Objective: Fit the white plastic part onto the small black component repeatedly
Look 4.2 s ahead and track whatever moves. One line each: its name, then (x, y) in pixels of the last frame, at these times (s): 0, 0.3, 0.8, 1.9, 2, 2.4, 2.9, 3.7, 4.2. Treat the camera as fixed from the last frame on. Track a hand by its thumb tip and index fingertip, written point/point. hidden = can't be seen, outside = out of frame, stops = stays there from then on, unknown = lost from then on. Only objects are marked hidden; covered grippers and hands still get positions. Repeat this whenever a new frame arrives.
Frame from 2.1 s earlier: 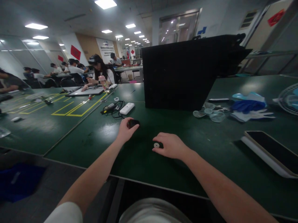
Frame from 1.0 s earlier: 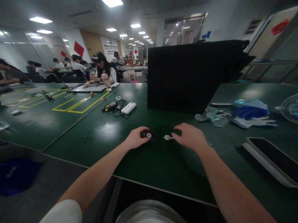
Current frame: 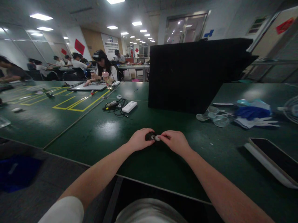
small black plastic housing: (150, 136) (150, 136) (124, 127) (148, 124) (165, 131) (177, 140) (151, 130) (155, 136) (154, 134)
flat white plastic gear: (153, 137) (153, 137) (125, 128) hidden hidden hidden (164, 144) (158, 138) (154, 134)
white plastic gear shaft: (157, 138) (158, 138) (130, 127) hidden hidden hidden hidden (170, 140) hidden
left hand: (153, 141)/(155, 133) (153, 141)/(154, 132) (127, 131)/(127, 124) (151, 128)/(148, 123) (166, 135)/(163, 128) (182, 145)/(180, 136) (151, 134)/(151, 125) (157, 142)/(159, 133) (153, 137)/(155, 129)
right hand: (159, 136)/(161, 139) (165, 128)/(168, 141) (169, 126)/(171, 139) (176, 123)/(175, 135) (183, 120)/(178, 131) (189, 119)/(181, 125) (166, 146)/(162, 144) (166, 139)/(162, 137) (169, 137)/(167, 136)

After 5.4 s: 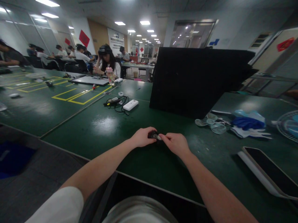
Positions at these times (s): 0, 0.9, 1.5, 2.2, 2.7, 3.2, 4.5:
small black plastic housing: (153, 135) (152, 135) (146, 133) (103, 121) (118, 117) (175, 139) (152, 134)
flat white plastic gear: (155, 136) (155, 137) (147, 134) (113, 130) (113, 130) hidden (154, 136)
white plastic gear shaft: (159, 138) (160, 139) (153, 135) (108, 123) stops
left hand: (155, 140)/(157, 132) (155, 141)/(157, 132) (148, 138)/(149, 130) (101, 126)/(108, 120) (119, 118)/(117, 114) (178, 144)/(176, 136) (152, 140)/(154, 131)
right hand: (160, 136)/(165, 144) (162, 138)/(164, 141) (167, 130)/(172, 141) (163, 132)/(168, 143) (165, 131)/(170, 141) (189, 121)/(184, 132) (163, 138)/(159, 135)

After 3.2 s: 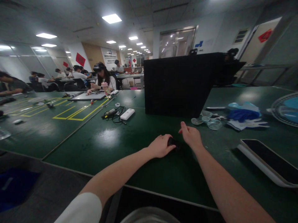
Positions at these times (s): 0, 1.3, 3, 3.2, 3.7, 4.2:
small black plastic housing: (172, 142) (149, 140) stops
white plastic gear shaft: (107, 135) (107, 135) (196, 152) (181, 144) (159, 141) (157, 143)
left hand: (175, 146)/(173, 139) (150, 145)/(151, 136) (149, 145)/(150, 136) (149, 145)/(150, 136) (151, 147)/(152, 138) (152, 146)/(153, 138)
right hand: (182, 122)/(180, 133) (159, 143)/(156, 140) (192, 148)/(189, 146) (179, 140)/(176, 139) (162, 139)/(159, 139) (161, 142)/(158, 143)

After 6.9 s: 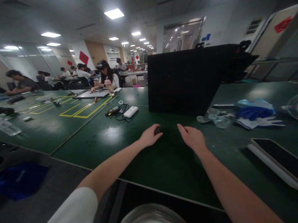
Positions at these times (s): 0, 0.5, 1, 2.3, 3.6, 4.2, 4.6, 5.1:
small black plastic housing: (157, 130) (165, 132) (151, 135) (152, 137) stops
flat white plastic gear: (120, 136) (120, 136) (163, 147) (154, 137) (156, 141) stops
white plastic gear shaft: (125, 128) (125, 128) hidden (174, 143) (163, 141) stops
left hand: (161, 133)/(160, 126) (169, 136)/(167, 126) (152, 139)/(152, 128) (153, 141)/(153, 131) (155, 145)/(155, 135) stops
right hand: (178, 125)/(181, 135) (180, 125)/(180, 132) (162, 148)/(159, 146) (170, 145)/(170, 141) (164, 138)/(162, 138) stops

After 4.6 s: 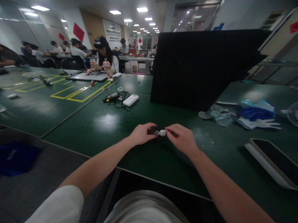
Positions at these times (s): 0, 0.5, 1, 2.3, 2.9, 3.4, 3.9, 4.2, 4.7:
small black plastic housing: (153, 131) (153, 131) (153, 130) (104, 114) (160, 123) (154, 116) (153, 127) stops
flat white plastic gear: (156, 133) (156, 132) (156, 132) (115, 123) (115, 123) (115, 123) (165, 131) (156, 130) (155, 129)
white plastic gear shaft: (162, 133) (163, 133) (161, 134) (166, 141) stops
left hand: (156, 137)/(157, 126) (156, 137)/(156, 127) (156, 136)/(156, 126) (107, 116)/(105, 109) (164, 128)/(161, 121) (156, 118)/(154, 113) (152, 130)/(154, 121) (158, 136)/(159, 127) (153, 132)/(154, 123)
right hand: (168, 132)/(164, 130) (167, 133)/(163, 132) (164, 133)/(168, 139) (169, 127)/(173, 137) (184, 118)/(182, 131) (172, 130)/(173, 131) (164, 131)/(162, 130) (159, 133)/(157, 133) (169, 140)/(164, 140)

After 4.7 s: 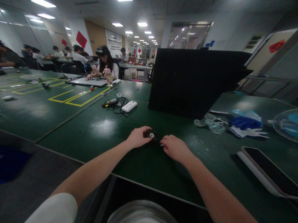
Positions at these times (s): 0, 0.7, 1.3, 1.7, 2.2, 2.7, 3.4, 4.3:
small black plastic housing: (150, 134) (151, 136) (150, 136) (150, 137) (150, 137) (112, 124) (102, 116) (171, 137)
flat white plastic gear: (152, 135) (153, 138) (153, 138) (154, 139) (153, 139) (134, 136) (111, 131) hidden
white plastic gear shaft: (162, 145) (159, 138) (157, 140) (158, 141) (158, 141) (117, 124) (114, 123) (114, 123)
left hand: (150, 138)/(152, 129) (153, 143)/(154, 133) (153, 143)/(154, 134) (153, 143)/(155, 134) (152, 142)/(154, 133) (112, 128)/(116, 120) (104, 112)/(102, 112) (174, 140)/(173, 133)
right hand: (165, 146)/(161, 146) (160, 137)/(159, 136) (158, 139)/(163, 147) (161, 141)/(160, 140) (165, 133)/(168, 142) (164, 135)/(168, 144) (164, 135)/(167, 145) (184, 126)/(178, 134)

